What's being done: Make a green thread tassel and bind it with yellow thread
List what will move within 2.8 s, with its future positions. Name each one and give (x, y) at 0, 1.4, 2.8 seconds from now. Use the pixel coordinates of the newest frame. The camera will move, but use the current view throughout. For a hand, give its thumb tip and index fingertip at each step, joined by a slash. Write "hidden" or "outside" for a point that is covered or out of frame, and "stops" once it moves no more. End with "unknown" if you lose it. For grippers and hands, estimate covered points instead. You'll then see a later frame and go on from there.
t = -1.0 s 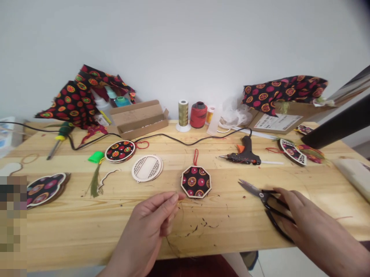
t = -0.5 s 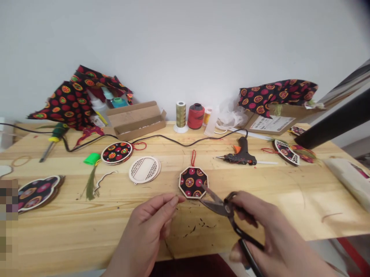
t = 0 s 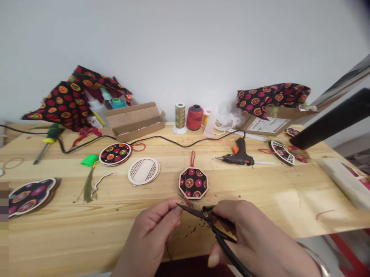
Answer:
black-handled scissors: (215, 225) (213, 225) (258, 212)
green thread bundle: (171, 231) (173, 231) (166, 218)
left hand: (183, 206)/(190, 205) (189, 210)/(187, 224) (171, 190)/(171, 192)
right hand: (213, 254)/(217, 245) (209, 249)/(225, 248) (267, 220)/(263, 219)

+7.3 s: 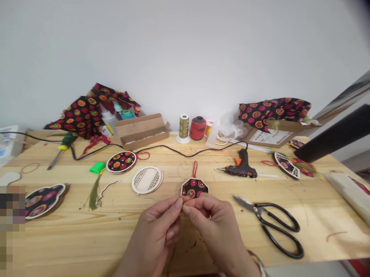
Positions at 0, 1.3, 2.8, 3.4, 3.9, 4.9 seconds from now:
green thread bundle: (182, 208) (183, 219) (192, 216) (193, 219) (189, 229) (192, 228)
left hand: (187, 203)/(189, 202) (186, 204)/(189, 206) (197, 214)/(197, 232) (198, 218)/(195, 240) (194, 213)/(198, 228) (200, 217)/(201, 234)
right hand: (186, 206)/(182, 213) (196, 205)/(195, 201) (199, 200)/(195, 213) (192, 214)/(196, 218) (194, 206)/(198, 214) (196, 214)/(197, 215)

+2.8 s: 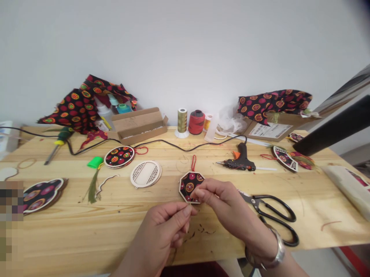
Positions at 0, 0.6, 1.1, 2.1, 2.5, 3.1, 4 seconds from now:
green thread bundle: (190, 208) (191, 210) (187, 220) (190, 219) (194, 211) (205, 199) (190, 213)
left hand: (194, 205)/(194, 223) (195, 209)/(193, 231) (191, 205)/(196, 219) (198, 208)/(199, 225) (198, 211)/(203, 224) (191, 212)/(198, 219) (194, 221)/(203, 232)
right hand: (197, 192)/(193, 204) (190, 206)/(194, 209) (192, 198)/(196, 206) (194, 205)/(195, 206) (193, 204)/(198, 210) (220, 178)/(222, 184) (205, 192)/(199, 201)

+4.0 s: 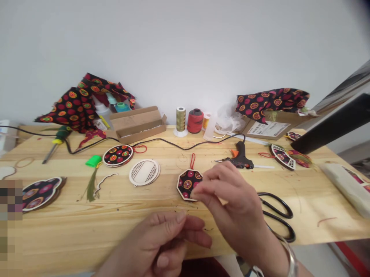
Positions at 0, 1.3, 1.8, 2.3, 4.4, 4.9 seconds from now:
green thread bundle: (188, 209) (185, 230) (182, 229) (179, 221) hidden hidden
left hand: (192, 217)/(201, 228) (187, 204)/(191, 208) (185, 204)/(189, 208) (184, 205)/(187, 209) unknown
right hand: (203, 189)/(197, 198) outside unknown

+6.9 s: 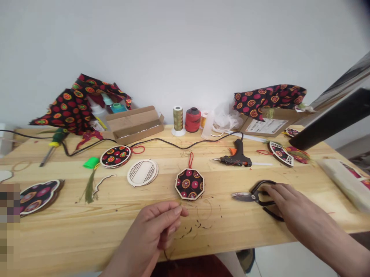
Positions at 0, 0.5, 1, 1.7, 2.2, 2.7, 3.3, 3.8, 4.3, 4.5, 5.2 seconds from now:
black-handled scissors: (260, 198) (237, 225) (216, 232) (214, 231) (215, 232) (225, 234) (255, 212) (267, 204) stops
green thread bundle: (170, 239) (173, 237) (181, 223) (184, 224) (185, 224) (173, 239) (166, 239) (167, 241) (179, 213) (178, 207) (190, 214)
yellow thread strand: (199, 209) (194, 211) hidden hidden hidden hidden (193, 219) (197, 215) (186, 213) (186, 217) (192, 211)
left hand: (183, 207)/(188, 216) (186, 211)/(190, 223) (188, 214)/(192, 233) (190, 216)/(194, 233) (190, 216)/(191, 236) (186, 213)/(190, 229) (174, 202)/(178, 202) (175, 203)/(179, 205) (181, 208)/(186, 217) (179, 203)/(186, 210) (189, 219)/(198, 234)
right hand: (280, 202)/(262, 190) (254, 258)/(232, 234) (226, 256)/(227, 254) (222, 256)/(224, 259) (222, 254)/(226, 261) (235, 257)/(238, 259) (262, 224)/(259, 222) (243, 202)/(238, 200) (198, 210)/(190, 216) (196, 223)/(189, 228) (190, 210)/(190, 215)

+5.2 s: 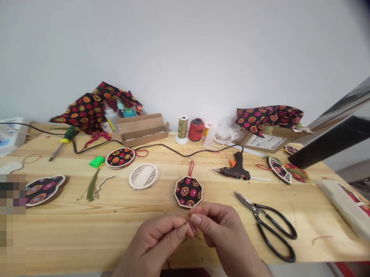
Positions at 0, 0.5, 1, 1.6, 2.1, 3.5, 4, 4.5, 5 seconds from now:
green thread bundle: (188, 220) (172, 234) (173, 236) (172, 240) (173, 241) (186, 225) (188, 230) (189, 231) (189, 224)
yellow thread strand: (191, 217) (189, 215) (186, 225) (186, 225) (186, 225) (188, 220) (189, 226) (189, 226) (190, 220)
left hand: (188, 225)/(195, 241) (183, 214)/(189, 217) (187, 213)/(191, 228) (186, 211)/(193, 223) (189, 214)/(194, 215) (189, 220)/(193, 244) (191, 225)/(184, 254) (193, 227)/(187, 257) (191, 222)/(191, 252)
right hand: (190, 216)/(188, 222) (189, 217)/(192, 227) (179, 240)/(179, 249) (181, 237)/(180, 248) (180, 237)/(177, 247) (189, 222)/(189, 226) (188, 229)/(186, 218) (188, 228)/(191, 232) (191, 218)/(195, 228)

